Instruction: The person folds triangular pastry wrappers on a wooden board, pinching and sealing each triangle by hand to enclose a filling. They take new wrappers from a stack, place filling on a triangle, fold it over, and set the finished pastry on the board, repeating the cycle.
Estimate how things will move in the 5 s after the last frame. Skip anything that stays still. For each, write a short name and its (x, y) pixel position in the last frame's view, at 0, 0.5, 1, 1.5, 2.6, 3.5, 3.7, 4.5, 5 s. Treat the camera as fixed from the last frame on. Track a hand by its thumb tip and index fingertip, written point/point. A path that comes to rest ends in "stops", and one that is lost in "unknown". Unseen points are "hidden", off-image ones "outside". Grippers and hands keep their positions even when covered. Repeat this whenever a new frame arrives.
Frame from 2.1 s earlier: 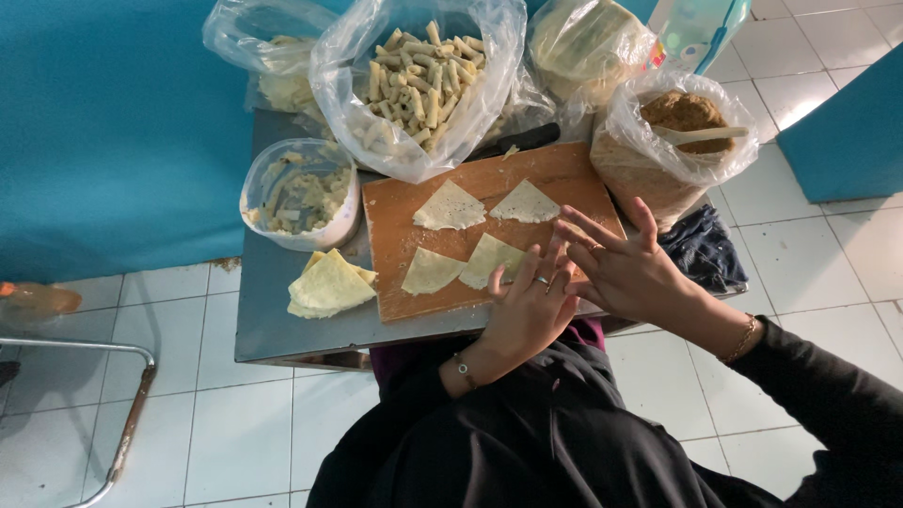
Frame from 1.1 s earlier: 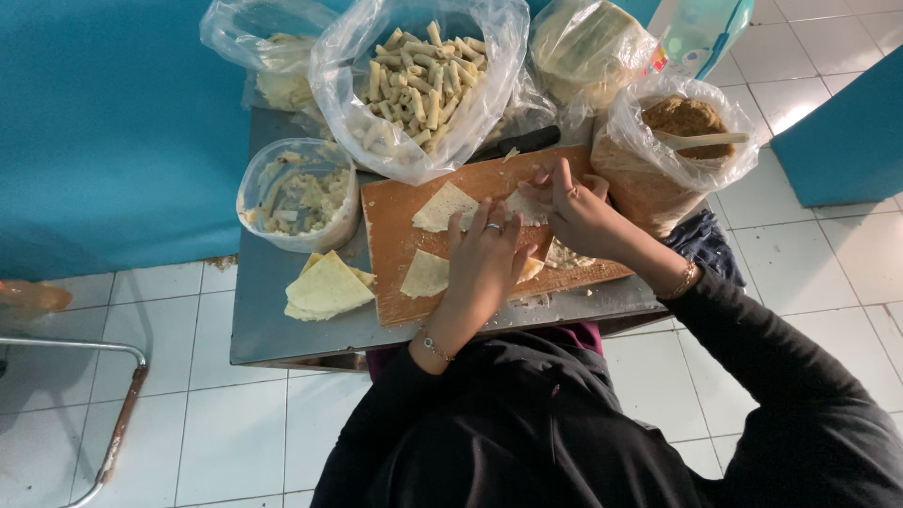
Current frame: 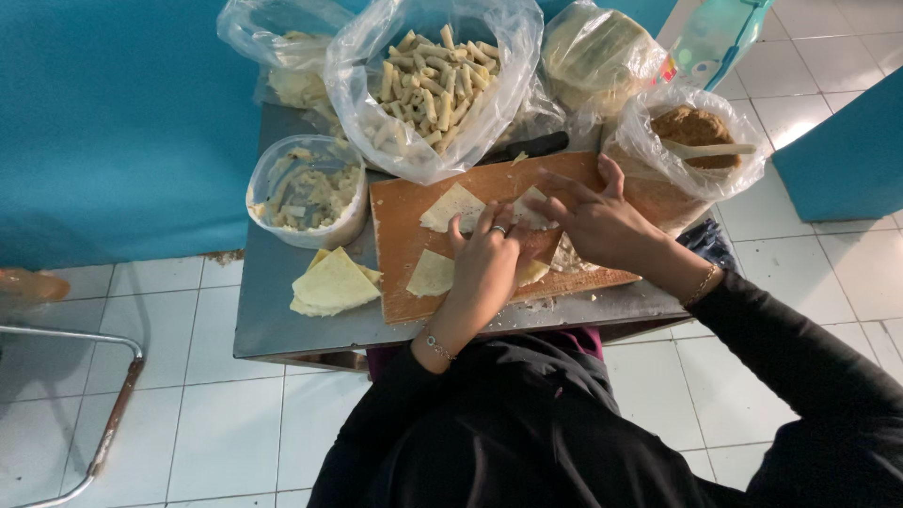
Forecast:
left hand: (532, 246)/(525, 219) (533, 250)/(523, 219) (534, 247)/(526, 219) (537, 247)/(527, 218) (540, 251)/(527, 226) (540, 255)/(534, 238) (540, 257)/(528, 237) (550, 257)/(537, 216) (545, 254)/(534, 235)
right hand: (569, 220)/(532, 198) (574, 213)/(546, 186) (571, 210)/(547, 191) (560, 184)/(551, 161) (453, 218)/(428, 191) (370, 183)/(333, 169) (364, 187)/(321, 174) (341, 225)/(289, 207) (359, 191)/(322, 168)

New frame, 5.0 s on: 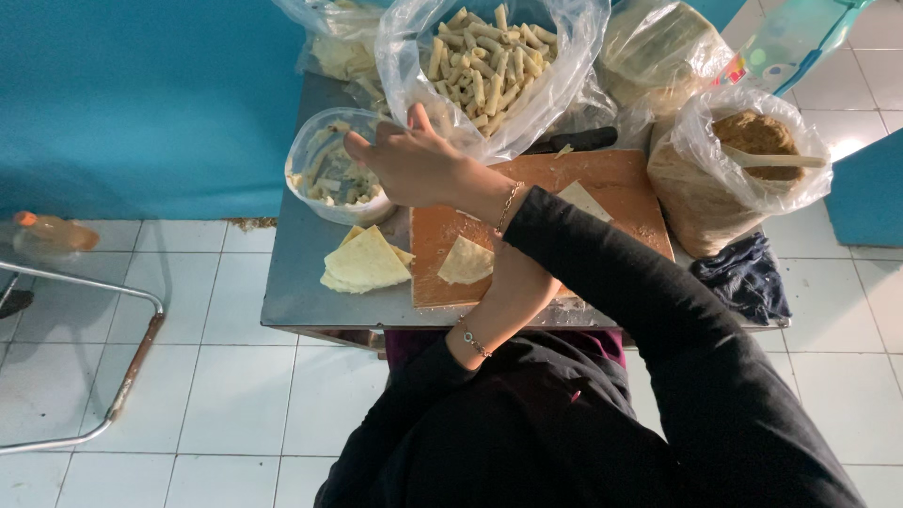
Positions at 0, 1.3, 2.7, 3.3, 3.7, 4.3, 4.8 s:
left hand: (572, 251)/(562, 231) (575, 252)/(565, 237) (580, 256)/(570, 211) (579, 253)/(571, 228) stops
right hand: (390, 169)/(356, 143) (391, 188)/(359, 161) (409, 226)/(363, 192) (416, 166)/(384, 149) (400, 162)/(354, 147) (379, 231)/(347, 222) (412, 173)/(371, 149)

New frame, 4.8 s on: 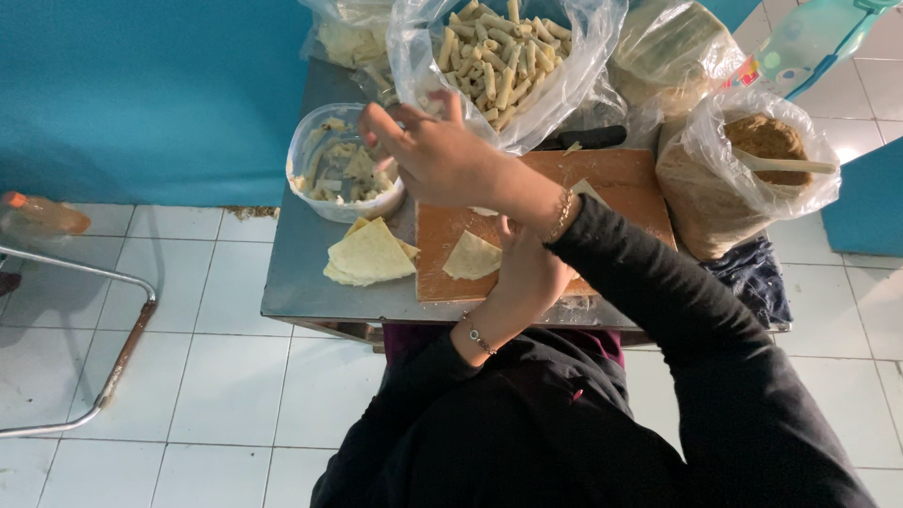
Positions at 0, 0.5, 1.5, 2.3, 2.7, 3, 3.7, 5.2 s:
left hand: (578, 254)/(572, 223) (576, 252)/(567, 233) (579, 257)/(569, 240) (570, 246)/(556, 216) (573, 241)/(559, 212) (572, 244)/(559, 210) (514, 235)/(502, 215) (461, 233)/(457, 231)
right hand: (414, 166)/(373, 140) (398, 169)/(353, 137) (400, 154)/(365, 122) (587, 229)/(571, 196) (601, 220)/(573, 195) (599, 194)/(574, 164) (520, 203)/(507, 182) (486, 213)/(462, 195)

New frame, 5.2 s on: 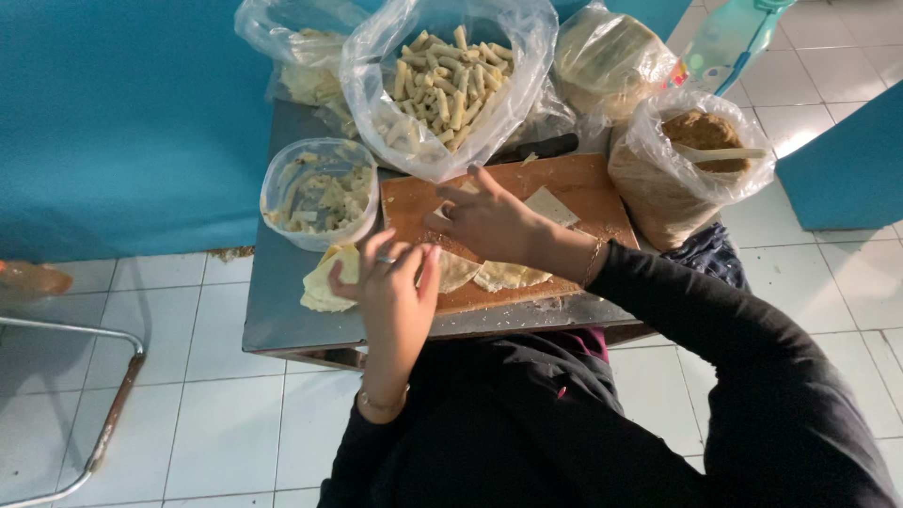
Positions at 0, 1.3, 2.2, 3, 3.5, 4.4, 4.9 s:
cream plastic spoon: (717, 154) (700, 154) (702, 157) (665, 201) (546, 253) (543, 243) (472, 258)
left hand: (436, 253)/(432, 252) (466, 292)/(465, 299) (463, 287)/(463, 300) (471, 285)/(477, 279) (493, 288)/(501, 266) (481, 284)/(488, 265) (420, 295)/(435, 269)
right hand: (462, 231)/(437, 217) (727, 166)/(734, 165) (719, 153)/(719, 158) (718, 200)/(709, 194) (584, 250)/(584, 248) (583, 240)/(584, 239) (504, 248)/(505, 244)

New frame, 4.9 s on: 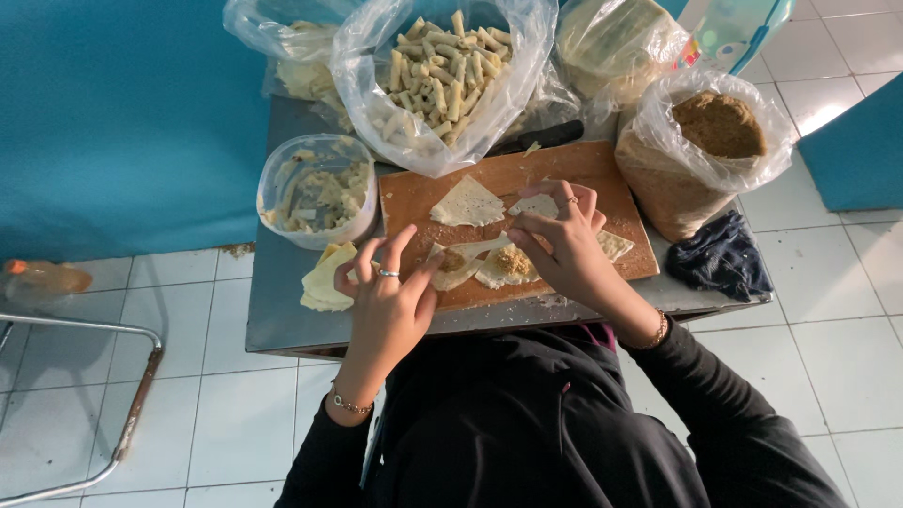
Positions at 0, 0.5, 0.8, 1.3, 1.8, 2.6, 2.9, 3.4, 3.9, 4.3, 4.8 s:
cream plastic spoon: (477, 250) (478, 249) (487, 240) (495, 186) (495, 185) (580, 189) (575, 190) (585, 189) (727, 129) (702, 145) (763, 130)
left hand: (426, 287)/(441, 260) (428, 290)/(443, 265) (429, 286)/(444, 264) (433, 239)/(459, 196) (437, 237)/(462, 192) (524, 215)/(552, 186) (529, 213)/(558, 191) (517, 221)/(540, 198) (525, 209)/(531, 198) (526, 210)/(531, 203) (546, 213)/(547, 199)
right hand: (511, 238)/(512, 233) (510, 238)/(511, 232) (522, 227)/(525, 228) (526, 174)/(530, 171) (526, 174)/(528, 171) (625, 189)/(621, 183) (616, 191)/(617, 184) (623, 190)/(627, 179) (778, 159)/(774, 166) (725, 151)/(726, 153) (816, 145)/(807, 162)

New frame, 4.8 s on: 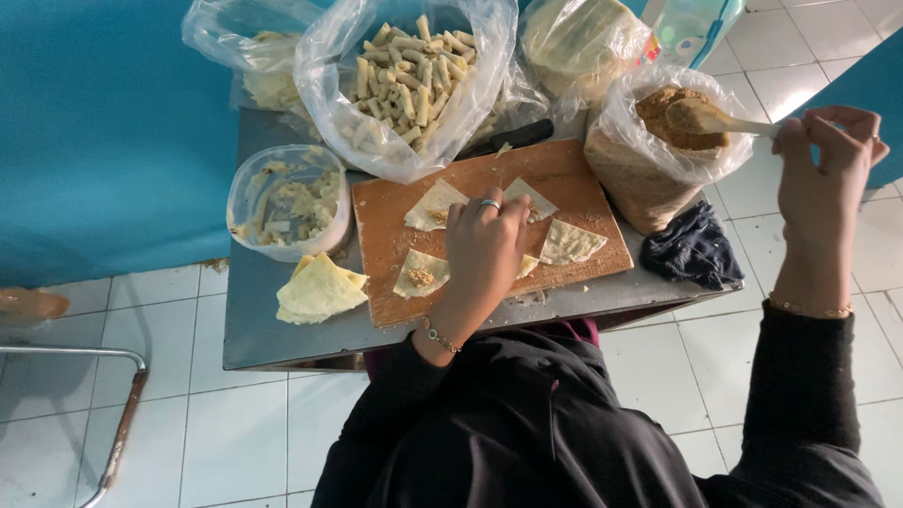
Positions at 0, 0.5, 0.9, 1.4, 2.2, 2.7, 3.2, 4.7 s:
cream plastic spoon: (729, 123) (619, 224) (609, 210) (600, 220) (607, 216) (621, 210) (721, 117) (696, 128)
left hand: (524, 213)/(524, 200) (539, 257)/(546, 237) (543, 260)/(563, 232) (531, 266)/(565, 228) (536, 268)/(560, 234) (564, 254)/(560, 241) (528, 249)/(528, 238) (466, 282)/(455, 275)
right hand: (780, 135)/(773, 151) (667, 213)/(663, 204) (652, 193)/(652, 186) (638, 201)/(638, 210) (647, 200)/(648, 199) (678, 190)/(663, 206) (778, 119)/(751, 137) (519, 275)/(488, 260)

